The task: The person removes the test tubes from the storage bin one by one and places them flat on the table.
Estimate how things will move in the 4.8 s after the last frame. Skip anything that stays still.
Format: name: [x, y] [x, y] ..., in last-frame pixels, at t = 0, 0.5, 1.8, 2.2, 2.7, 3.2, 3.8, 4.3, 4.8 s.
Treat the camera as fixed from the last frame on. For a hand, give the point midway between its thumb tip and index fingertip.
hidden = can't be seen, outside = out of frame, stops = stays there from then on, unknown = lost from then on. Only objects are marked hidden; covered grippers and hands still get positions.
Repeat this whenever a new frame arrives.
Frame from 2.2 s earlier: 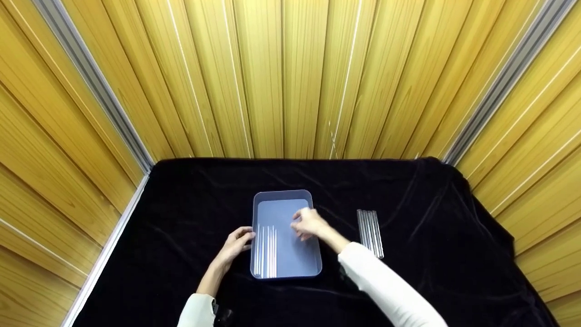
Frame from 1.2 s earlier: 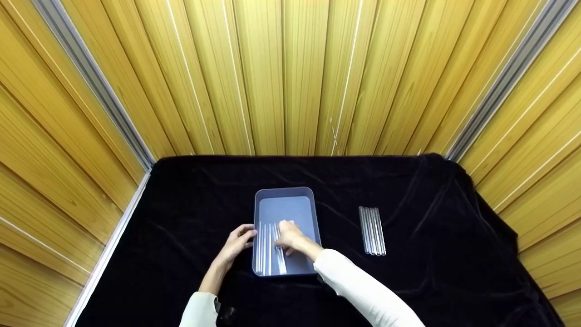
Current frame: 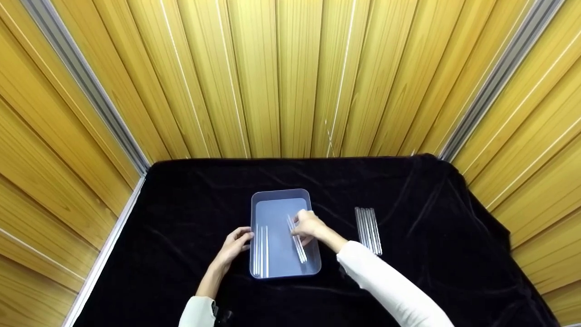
clear glass test tube: [297, 238] [311, 224] [370, 209] [380, 217] [381, 227] stops
right hand: [298, 232] [312, 217] [372, 202] [382, 211] [385, 222] [385, 226] [384, 226] [387, 224] [378, 215]

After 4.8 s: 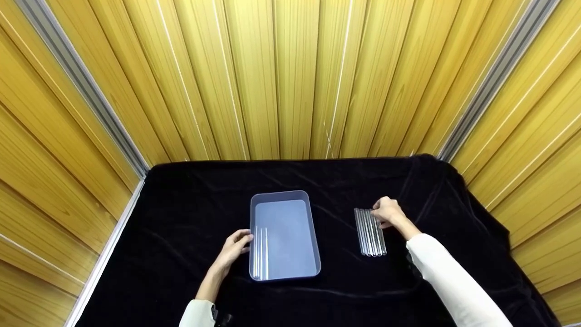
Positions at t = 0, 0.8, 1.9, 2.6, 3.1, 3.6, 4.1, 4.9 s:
clear glass test tube: [266, 253] [266, 253] [266, 253] [267, 252] [276, 252] [280, 253] [285, 242] [327, 213]
right hand: [378, 216] [331, 220] [283, 242] [273, 251] [279, 253] [282, 254] [286, 241] [330, 210]

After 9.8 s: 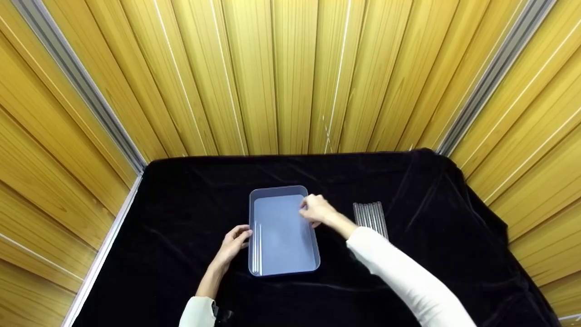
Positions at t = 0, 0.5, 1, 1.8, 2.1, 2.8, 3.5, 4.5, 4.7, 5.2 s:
clear glass test tube: [260, 249] [260, 249] [260, 249] [268, 249] [272, 249] [291, 241] [301, 228] [344, 215] [353, 214] [370, 214]
right hand: [306, 213] [282, 234] [269, 246] [272, 250] [277, 250] [294, 244] [302, 226] [346, 213] [356, 213] [371, 213]

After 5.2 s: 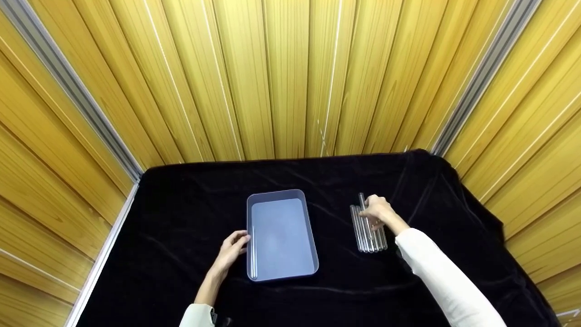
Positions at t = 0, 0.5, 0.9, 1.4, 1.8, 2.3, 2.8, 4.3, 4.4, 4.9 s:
clear glass test tube: [367, 216] [380, 220] [384, 223] stops
right hand: [368, 214] [381, 221] [388, 223] [390, 226] [390, 226] [393, 225] [387, 216] [300, 226] [294, 229] [270, 248]

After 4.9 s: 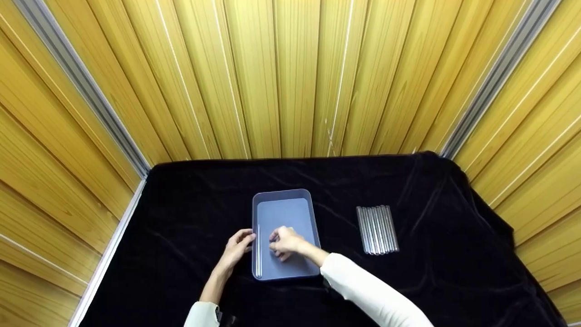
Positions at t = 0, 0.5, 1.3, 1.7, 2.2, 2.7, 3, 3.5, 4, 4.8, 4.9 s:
clear glass test tube: [259, 251] [259, 251] [261, 253] [271, 252] [278, 248] [292, 235] [300, 232] [318, 224] [343, 213] [382, 206] [389, 206]
right hand: [275, 248] [265, 252] [267, 256] [273, 255] [281, 252] [294, 237] [302, 232] [320, 225] [346, 217] [385, 209] [393, 209]

